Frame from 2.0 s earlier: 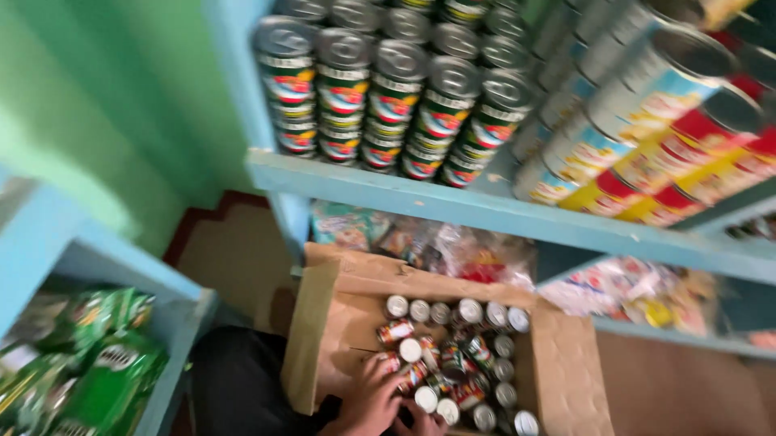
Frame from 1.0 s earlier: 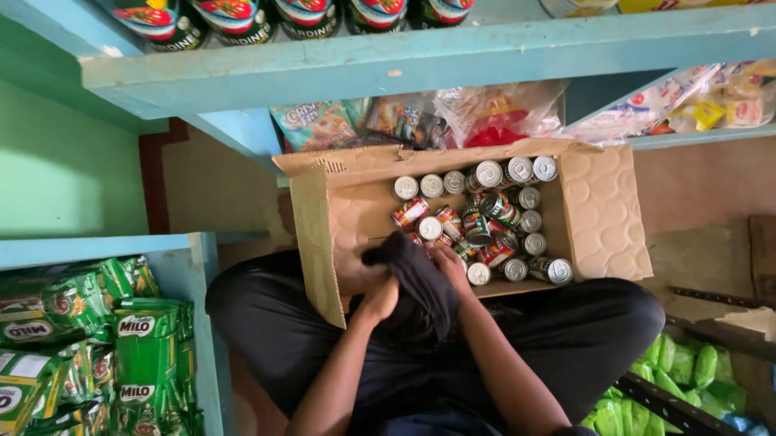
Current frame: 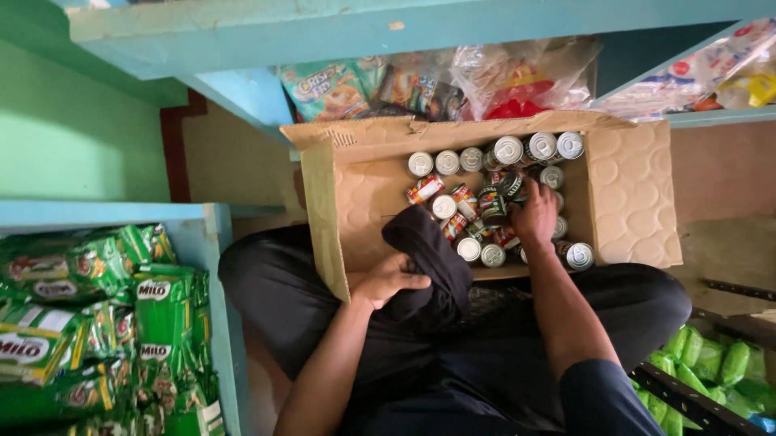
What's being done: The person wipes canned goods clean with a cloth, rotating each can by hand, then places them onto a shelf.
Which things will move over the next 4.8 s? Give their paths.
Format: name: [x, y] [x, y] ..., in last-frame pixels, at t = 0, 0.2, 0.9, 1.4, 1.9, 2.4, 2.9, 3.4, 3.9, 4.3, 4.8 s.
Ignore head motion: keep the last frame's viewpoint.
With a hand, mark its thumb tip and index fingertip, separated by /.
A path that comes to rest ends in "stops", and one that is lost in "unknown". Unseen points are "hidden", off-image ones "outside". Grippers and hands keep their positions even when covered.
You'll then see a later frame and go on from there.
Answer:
black cloth: [430, 266] [422, 268] [439, 289] [444, 292] [414, 277] [418, 293] [428, 300] [430, 288] [439, 306] [411, 291] [438, 292]
green Sallenas sardine can: [514, 188] [525, 185] [477, 258] [465, 307] [446, 301] [461, 294] [459, 297] [457, 299] [465, 300] [448, 297] [463, 290]
left hand: [425, 277]/[432, 266] [411, 264]/[415, 257] [450, 344]/[459, 323] [465, 278]/[454, 270] [391, 238]/[404, 234] [456, 301]/[447, 291] [450, 322]/[441, 300] [421, 261]/[414, 257] [459, 318]/[455, 304] [419, 282]/[407, 270] [440, 267]/[428, 256]
right hand: [509, 205]/[525, 173] [514, 202]/[536, 176] [490, 261]/[467, 249] [471, 270]/[452, 253] [458, 272]/[442, 251] [459, 268]/[447, 254] [471, 267]/[449, 256] [460, 271]/[443, 254] [479, 259]/[445, 257] [477, 262]/[442, 253] [484, 260]/[460, 253]

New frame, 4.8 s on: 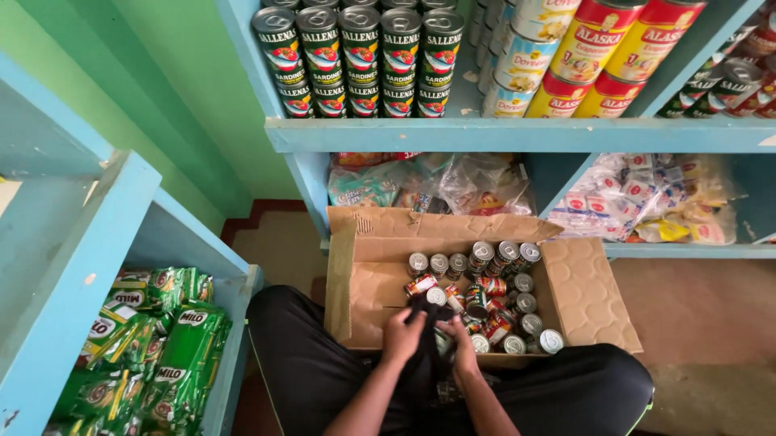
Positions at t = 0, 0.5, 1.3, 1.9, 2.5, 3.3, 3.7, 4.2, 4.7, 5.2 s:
black cloth: [423, 342] [418, 332] [412, 335] [410, 333] [410, 333] [401, 335] [411, 331] [405, 332] [404, 332] [419, 329]
green Sallenas sardine can: [444, 339] [436, 340] [428, 330] [428, 331] [429, 333] [424, 330] [435, 326] [428, 320] [424, 329] hidden
left hand: [424, 315]/[415, 311] [423, 324]/[418, 314] [410, 315]/[401, 308] [408, 314]/[397, 306] [413, 316]/[398, 305] [403, 313]/[389, 303] [422, 328]/[404, 307] [407, 313]/[391, 303] [411, 316]/[399, 308] [431, 331]/[425, 319]
right hand: [461, 319]/[443, 321] [452, 317]/[425, 318] [437, 319]/[426, 313] [437, 325]/[431, 310] [439, 323]/[425, 314] [435, 323]/[437, 309] [437, 323]/[437, 309] [431, 322]/[433, 313] [430, 328]/[423, 310] [446, 321]/[433, 313]

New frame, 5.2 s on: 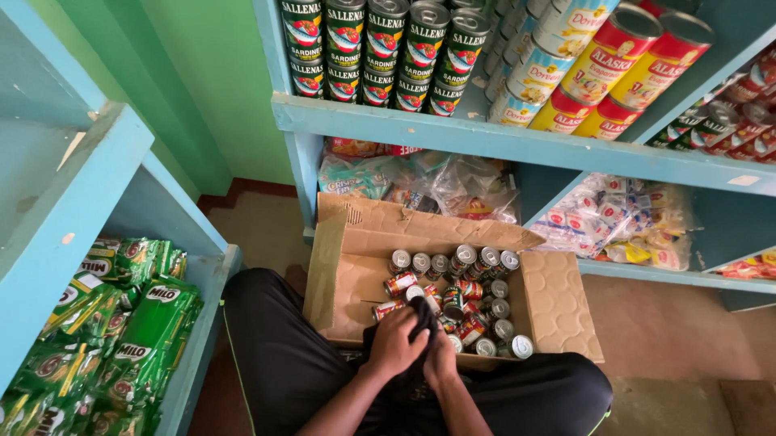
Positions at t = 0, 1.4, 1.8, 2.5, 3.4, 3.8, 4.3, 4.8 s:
black cloth: [415, 329] [406, 314] stops
left hand: [427, 332]/[421, 320] [439, 337]/[421, 319] [433, 343]/[417, 330] [426, 370]/[423, 336] [429, 350]/[404, 341] [429, 353]/[411, 345] [429, 354]/[409, 341] [434, 355]/[420, 337]
right hand: [438, 325]/[425, 316] [411, 340]/[421, 317] [417, 338]/[425, 313] [411, 350]/[420, 315] [411, 353]/[414, 322] [410, 354]/[416, 322] [412, 352]/[416, 322] [418, 346]/[420, 318]

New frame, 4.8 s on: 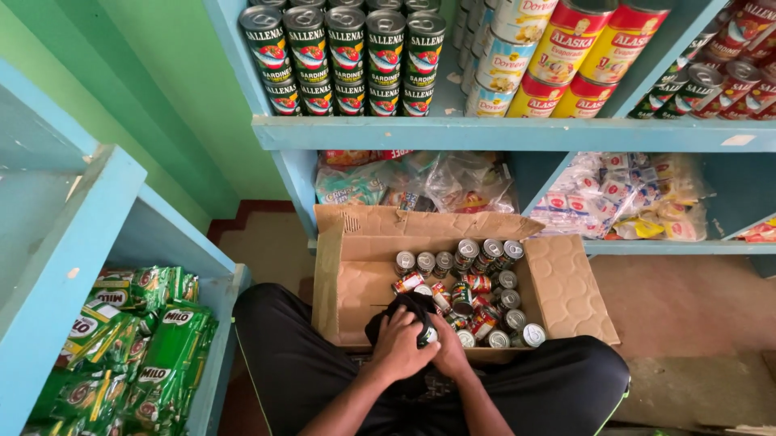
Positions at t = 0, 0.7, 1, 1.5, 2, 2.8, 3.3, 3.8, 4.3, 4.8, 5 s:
left hand: [435, 349]/[421, 332] [431, 346]/[418, 333] [431, 346]/[420, 335] [430, 346]/[418, 332] [422, 336]/[411, 328] [423, 348]/[400, 341] [423, 344]/[411, 330] [417, 362]/[411, 347] [422, 348]/[406, 331] [419, 357]/[412, 345] [419, 359]/[414, 340]
right hand: [422, 341]/[421, 313] [421, 337]/[427, 305] [419, 342]/[423, 312] [418, 342]/[420, 311] [417, 349]/[421, 315] [415, 354]/[418, 321] stops

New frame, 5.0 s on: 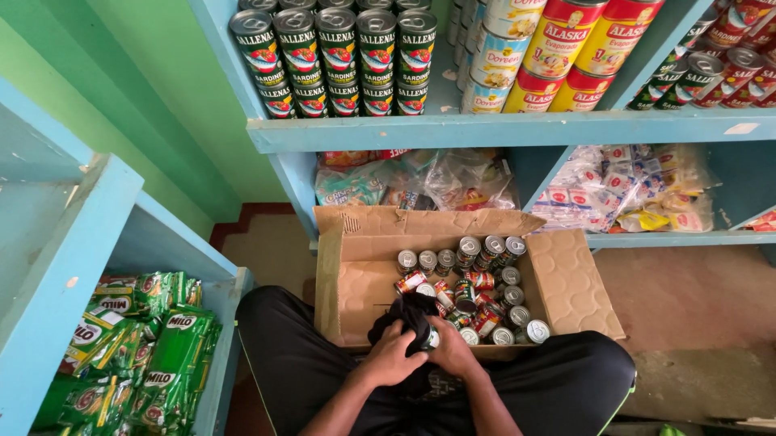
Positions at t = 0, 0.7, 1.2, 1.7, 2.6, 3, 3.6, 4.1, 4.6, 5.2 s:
left hand: [422, 358]/[417, 339] [425, 328]/[427, 311] [427, 333]/[429, 321] [409, 335]/[413, 320] [421, 340]/[414, 310] [412, 344]/[410, 314] [420, 334]/[413, 308] [408, 325]/[401, 316] [414, 328]/[412, 320] [406, 327]/[401, 317]

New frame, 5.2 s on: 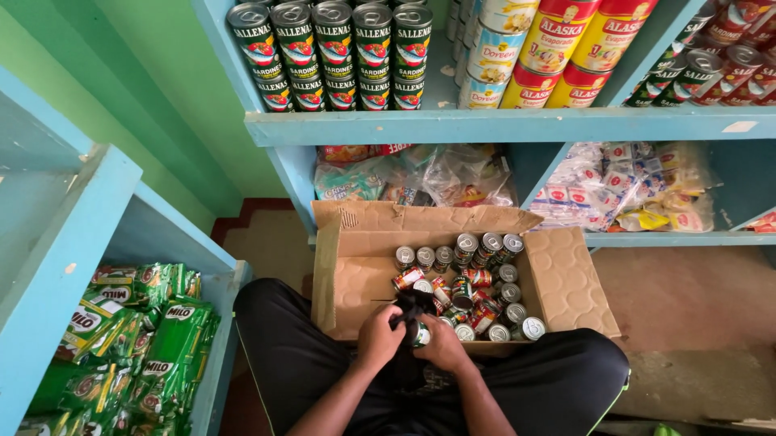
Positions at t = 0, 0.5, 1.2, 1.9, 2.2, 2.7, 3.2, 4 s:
green Sallenas sardine can: [421, 334] [418, 337] [425, 334] [430, 326] [429, 331] [432, 325] [458, 304] [456, 298]
left hand: [403, 322]/[399, 312] [411, 325]/[405, 318] [419, 322]/[414, 316] [415, 327]/[410, 327] [425, 324]/[417, 323] [422, 333]/[417, 328] [416, 377]/[412, 366] [417, 374]/[413, 365]
right hand: [415, 352]/[414, 316] [414, 354]/[412, 320] [415, 349]/[415, 318] [416, 344]/[418, 314] [415, 343]/[417, 315] [417, 338]/[418, 312] [437, 310]/[460, 286] [450, 302]/[466, 285]

